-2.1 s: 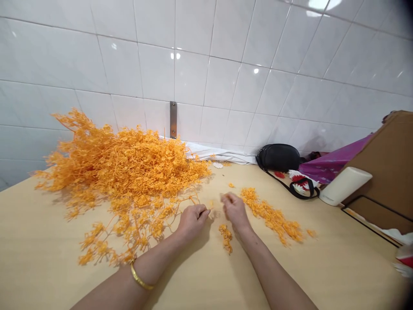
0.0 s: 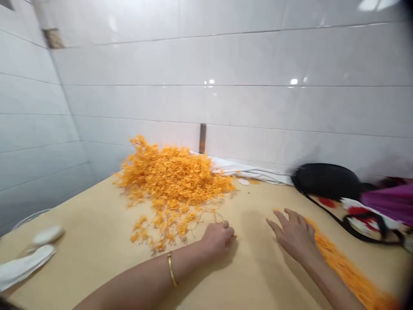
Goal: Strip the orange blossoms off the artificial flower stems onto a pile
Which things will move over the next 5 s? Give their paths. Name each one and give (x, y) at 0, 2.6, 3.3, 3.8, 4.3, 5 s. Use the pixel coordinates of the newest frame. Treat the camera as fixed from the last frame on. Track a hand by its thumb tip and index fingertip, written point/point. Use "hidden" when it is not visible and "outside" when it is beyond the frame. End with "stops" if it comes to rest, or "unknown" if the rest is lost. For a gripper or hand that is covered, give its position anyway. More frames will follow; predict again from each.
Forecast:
orange artificial flower stem: (216, 217) (293, 308) (263, 269) outside hidden hidden
left hand: (232, 238)/(230, 244) outside (226, 216)/(226, 220) (232, 212)/(230, 213) (236, 221)/(236, 221) (240, 250)/(246, 230)
right hand: (271, 218)/(273, 212) outside outside/(316, 308) outside unknown

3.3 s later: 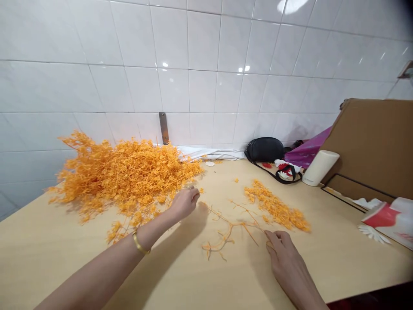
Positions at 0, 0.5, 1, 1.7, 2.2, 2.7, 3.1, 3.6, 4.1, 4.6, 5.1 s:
orange artificial flower stem: (231, 226) (277, 266) hidden hidden hidden hidden hidden hidden hidden hidden hidden
orange artificial flower stem: (136, 222) (136, 222) (136, 222) (136, 222) (136, 222) (165, 214) (204, 218) (201, 218) (207, 216) (213, 198) (215, 204)
left hand: (197, 196)/(198, 200) (203, 192)/(201, 193) (207, 198)/(207, 198) (212, 219)/(215, 203) (124, 216)/(127, 214) (150, 195)/(149, 198) (174, 200)/(171, 202) (202, 213)/(197, 213) (186, 187)/(187, 185) (187, 205)/(192, 209) (216, 199)/(217, 200)
right hand: (273, 246)/(264, 236) outside unknown

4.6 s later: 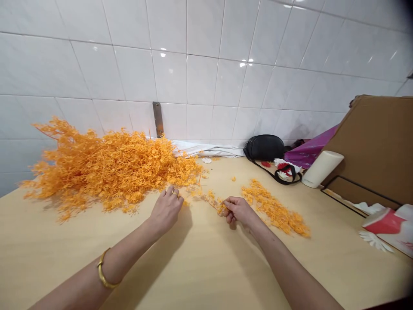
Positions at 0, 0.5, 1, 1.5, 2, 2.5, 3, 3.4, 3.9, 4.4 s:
orange artificial flower stem: (208, 200) (211, 208) (200, 195) (190, 194) (193, 194) (190, 194) (190, 200) (181, 200) (177, 199) (182, 198)
left hand: (179, 205)/(185, 209) (212, 198)/(213, 199) (208, 194)/(207, 192) (202, 191)/(201, 191) (209, 193)/(205, 195) (203, 189)/(206, 195) (207, 190)/(209, 199) (198, 189)/(199, 194) (191, 188)/(193, 190) (196, 188)/(199, 189)
right hand: (224, 202)/(225, 207) (219, 205)/(222, 207) (209, 191)/(213, 197) (225, 184)/(229, 185) (218, 185)/(221, 191) (220, 183)/(219, 186) (210, 193)/(213, 200) (230, 185)/(232, 186) (203, 204)/(205, 207) (205, 202)/(211, 204)

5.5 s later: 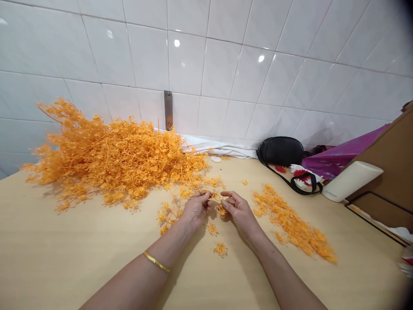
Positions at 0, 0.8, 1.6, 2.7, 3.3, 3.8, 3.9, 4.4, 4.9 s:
orange artificial flower stem: (192, 207) (189, 210) (185, 206) (185, 247) (201, 214) (194, 214) (195, 214) (196, 219) (197, 221)
left hand: (210, 194)/(208, 193) (214, 195)/(210, 196) (207, 188)/(205, 192) (173, 202)/(172, 213) (193, 192)/(190, 194) (200, 188)/(193, 192) (201, 188)/(194, 192) (202, 190)/(196, 196) (205, 191)/(203, 201)
right hand: (222, 201)/(220, 196) (220, 196)/(218, 198) (216, 235)/(210, 224) (206, 220)/(201, 228) (210, 195)/(210, 202) (210, 190)/(213, 198) (210, 189)/(210, 195) (208, 192)/(211, 199) (229, 187)/(232, 190)

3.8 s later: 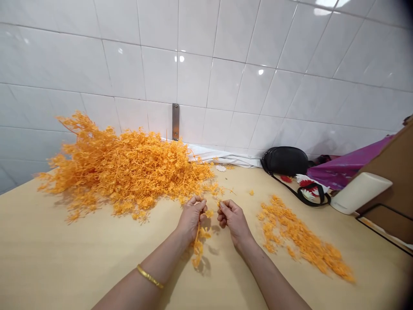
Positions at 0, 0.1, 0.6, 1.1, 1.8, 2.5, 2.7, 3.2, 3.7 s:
orange artificial flower stem: (203, 226) (204, 226) (205, 231) (207, 233) (212, 236) (215, 224) (215, 227) (206, 211) (213, 219)
left hand: (209, 199)/(201, 202) (209, 199)/(203, 203) (211, 201)/(205, 207) (214, 203)/(211, 212) (212, 202)/(209, 210) (200, 193)/(206, 203) (202, 194)/(207, 203) (204, 197)/(207, 202) (200, 194)/(201, 204)
right hand: (218, 201)/(221, 209) (218, 201)/(218, 206) (217, 203)/(219, 210) (237, 198)/(240, 201) (213, 213)/(216, 220) (258, 225)/(259, 230) (248, 220)/(247, 224) (210, 223)/(202, 222) (205, 280)/(195, 290)

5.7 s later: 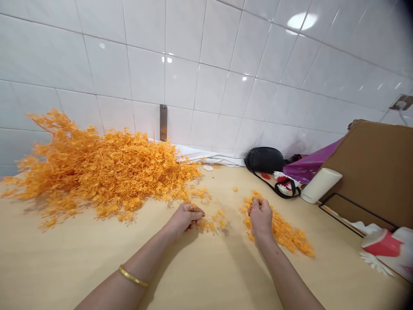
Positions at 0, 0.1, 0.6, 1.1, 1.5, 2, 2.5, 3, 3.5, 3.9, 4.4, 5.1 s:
orange artificial flower stem: (209, 220) (208, 213) (208, 209) (208, 209) (203, 202) (208, 208) (206, 205) (205, 205) (206, 207) (201, 201) (199, 202) (206, 204)
left hand: (206, 214)/(203, 217) (203, 209)/(201, 211) (203, 208)/(201, 209) (206, 207)/(203, 214) (199, 202)/(197, 206) (205, 208)/(202, 213) (199, 201)/(197, 207) (202, 203)/(200, 209) (205, 206)/(203, 212) (193, 199)/(192, 203) (199, 201)/(197, 206) (205, 205)/(204, 208)
right hand: (254, 198)/(250, 198) (256, 204)/(252, 200) (222, 204)/(220, 206) (216, 195)/(221, 201) (236, 200)/(237, 194) (217, 196)/(220, 201) (228, 199)/(230, 197) (211, 201)/(217, 207) (217, 197)/(222, 206) (237, 198)/(237, 200) (203, 208)/(208, 216) (230, 208)/(227, 209)

